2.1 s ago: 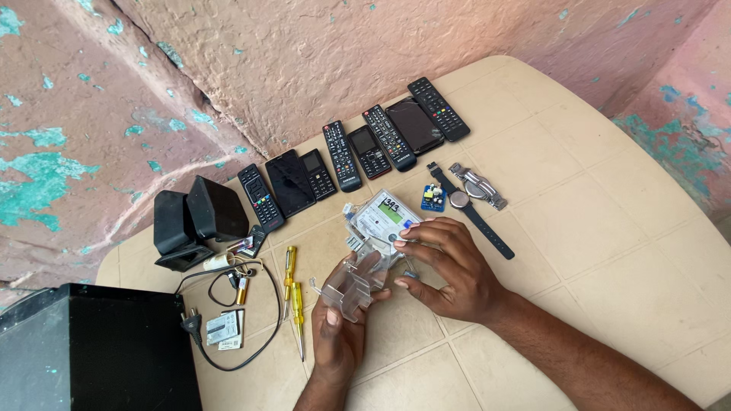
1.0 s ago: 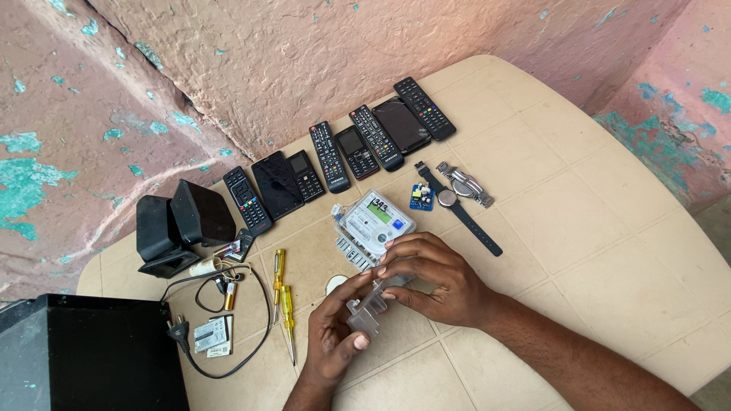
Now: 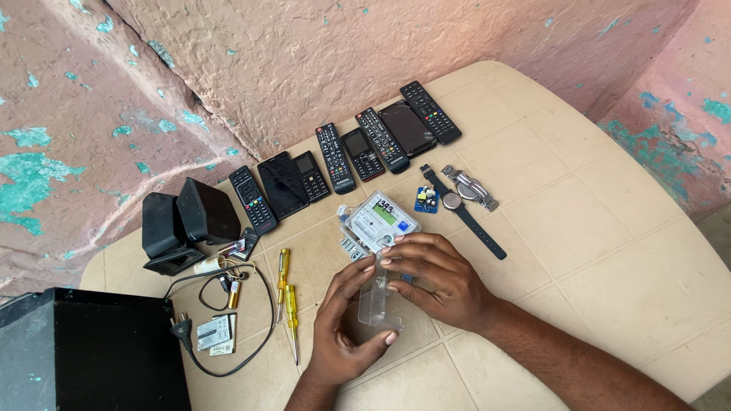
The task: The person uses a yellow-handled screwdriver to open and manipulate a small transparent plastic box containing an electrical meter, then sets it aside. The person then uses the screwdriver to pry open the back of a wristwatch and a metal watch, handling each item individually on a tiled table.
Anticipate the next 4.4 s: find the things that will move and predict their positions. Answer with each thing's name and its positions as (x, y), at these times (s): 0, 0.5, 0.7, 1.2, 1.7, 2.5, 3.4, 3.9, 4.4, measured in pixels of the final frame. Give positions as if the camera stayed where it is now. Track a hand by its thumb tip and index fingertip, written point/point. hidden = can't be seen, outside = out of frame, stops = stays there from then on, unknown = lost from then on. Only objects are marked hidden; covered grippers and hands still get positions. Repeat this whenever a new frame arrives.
clear plastic terminal cover: (376, 297) (372, 289) (369, 282) (383, 245) (386, 235) stops
yellow-handled screwdriver: (292, 320) (292, 320) (292, 320) (298, 308) (304, 297) (362, 265) (372, 264) (373, 264) (379, 275)
left hand: (397, 335)/(373, 270) (400, 316)/(352, 264) (399, 307)/(352, 263) (322, 287)/(291, 256) (307, 293)/(279, 270) (339, 283)/(329, 264) (348, 289)/(344, 272) (351, 291)/(348, 272) (368, 299)/(363, 277)
right hand: (392, 290)/(387, 268) (395, 289)/(380, 273) (393, 293)/(381, 270) (411, 258)/(408, 238) (412, 257)/(413, 236) (414, 254)/(415, 236) (415, 252)/(415, 235) (415, 252)/(416, 234) (414, 259)/(413, 239)

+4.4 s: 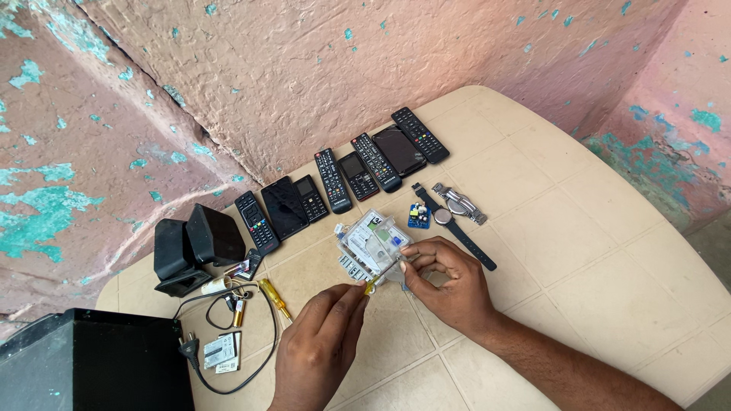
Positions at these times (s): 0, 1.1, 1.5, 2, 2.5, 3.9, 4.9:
clear plastic terminal cover: (380, 250) (387, 257) (388, 258) (387, 260) (385, 263) (379, 269) (379, 272)
yellow-handled screwdriver: (372, 285) (359, 301) (365, 297) (353, 310) (355, 315) (353, 320) (355, 322)
left hand: (364, 310)/(359, 289) (367, 317)/(346, 305) (359, 304)/(351, 326) (363, 306)/(354, 305) (371, 309)/(358, 312) (371, 308)/(362, 316) (370, 311)/(366, 319)
right hand: (408, 271)/(406, 253) (401, 279)/(413, 269) (399, 282)/(416, 275) (398, 285)/(415, 276) (396, 290)/(405, 268) (394, 294)/(405, 278) (391, 300)/(394, 274)

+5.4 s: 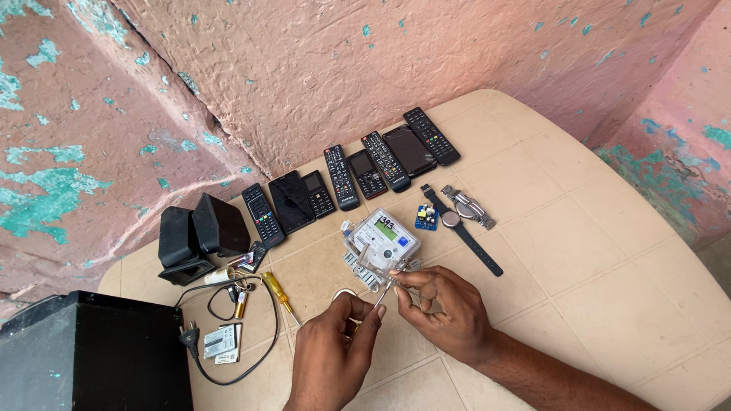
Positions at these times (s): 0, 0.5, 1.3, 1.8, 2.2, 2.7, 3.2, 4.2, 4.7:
clear plastic terminal cover: (385, 271) (384, 272) (380, 276) (380, 276) (379, 277) (378, 277) (378, 278) (375, 288) (344, 281)
yellow-handled screwdriver: (365, 316) (365, 322) (368, 312) (360, 322) (374, 303) (374, 303) (370, 307) (332, 305) (332, 305)
left hand: (379, 312)/(369, 317) (384, 315)/(368, 318) (378, 316)/(370, 320) (378, 320)/(368, 313) (373, 317)/(371, 313) (376, 313)/(372, 316) (371, 314)/(370, 305) (401, 318)/(349, 254) (364, 305)/(319, 251)
right hand: (400, 297)/(411, 284) (398, 299)/(406, 280) (394, 301)/(408, 292) (395, 302)/(404, 286) (393, 301)/(407, 296) (392, 303)/(406, 295) (392, 302)/(403, 291) (400, 276)/(404, 267) (408, 273)/(410, 268)

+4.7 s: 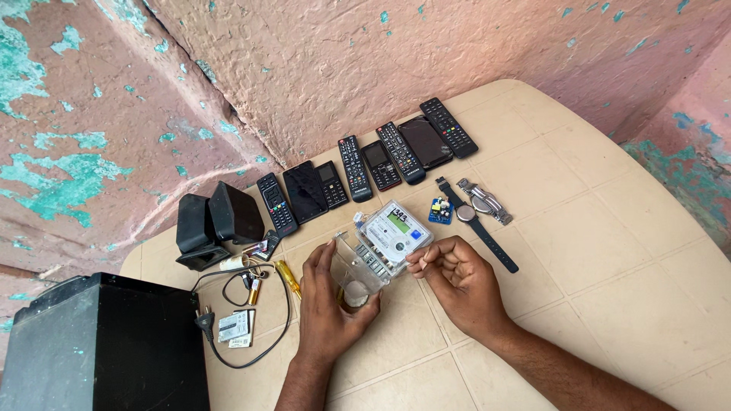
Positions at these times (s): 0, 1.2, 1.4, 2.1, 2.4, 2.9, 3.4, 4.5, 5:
clear plastic terminal cover: (358, 272) (369, 271) (367, 269) (363, 268) (362, 265) (364, 265) (360, 262) (371, 257) (371, 258)
white electric meter: (393, 237) (396, 234) (395, 233) (393, 230) (393, 231) (379, 235) (372, 233) (377, 239) (377, 241)
left hand: (377, 296)/(333, 241) (386, 298)/(360, 247) (384, 298)/(358, 247) (381, 297)/(354, 245) (381, 295)/(351, 242) (382, 290)/(346, 237) (355, 248)/(338, 225) (353, 232)/(352, 230) (354, 233)/(353, 230)
right hand: (424, 266)/(425, 261) (410, 282)/(406, 250) (410, 282)/(406, 249) (405, 283)/(397, 255) (404, 282)/(397, 256) (391, 280)/(388, 247) (373, 246)/(370, 210) (372, 278)/(373, 211) (372, 284)/(374, 216)

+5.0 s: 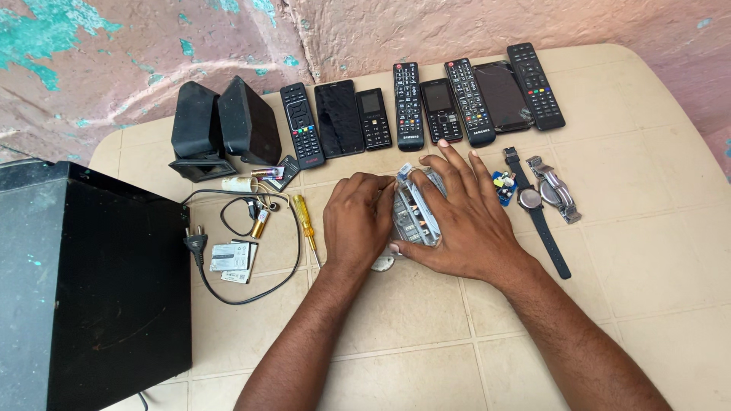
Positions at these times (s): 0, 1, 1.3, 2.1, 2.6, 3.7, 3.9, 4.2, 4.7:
clear plastic terminal cover: (402, 223) (392, 247) (401, 247) (410, 250) (414, 254) (408, 234) (411, 238) (409, 239) (416, 241)
white electric meter: (421, 208) (421, 217) (433, 203) (447, 187) (452, 191) (447, 188) (446, 195) stops
left hand: (391, 189)/(389, 184) (391, 204)/(391, 200) (392, 205)/(397, 197) (407, 215)/(404, 200) (415, 224)/(408, 212) (404, 218)/(407, 184) (397, 211)/(402, 187) (395, 207)/(397, 188) (411, 225)/(414, 203)
right hand: (396, 252)/(417, 175) (401, 258)/(408, 185) (402, 233)/(448, 157) (417, 217)/(466, 148) (423, 221)/(472, 152) (419, 203)/(470, 148) (424, 203)/(459, 147) (450, 259)/(430, 176) (453, 257)/(435, 186)

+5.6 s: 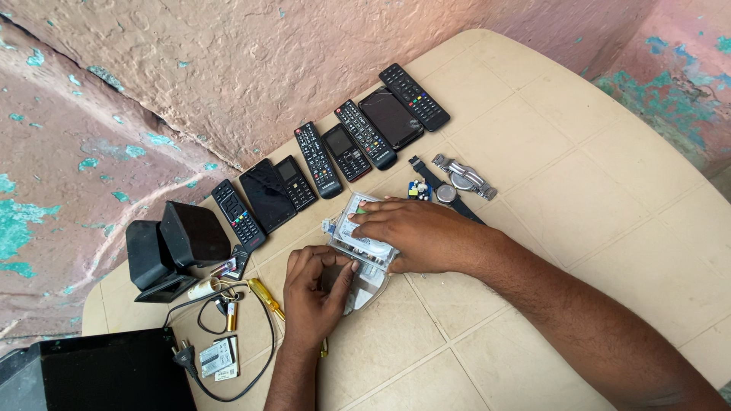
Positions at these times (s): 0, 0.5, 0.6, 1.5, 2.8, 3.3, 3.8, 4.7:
clear plastic terminal cover: (361, 281) (361, 281) (362, 281) (359, 272) (344, 267) stops
left hand: (356, 267)/(348, 262) (354, 266)/(350, 260) (355, 266)/(350, 259) (351, 262)/(338, 260) (337, 257)/(332, 251) (340, 253)/(330, 255) (340, 262)/(336, 251) (337, 262)/(339, 250)
right hand: (394, 279)/(353, 231) (395, 279)/(353, 231) (394, 279)/(354, 231) (388, 279)/(353, 227) (375, 284)/(361, 231) stops

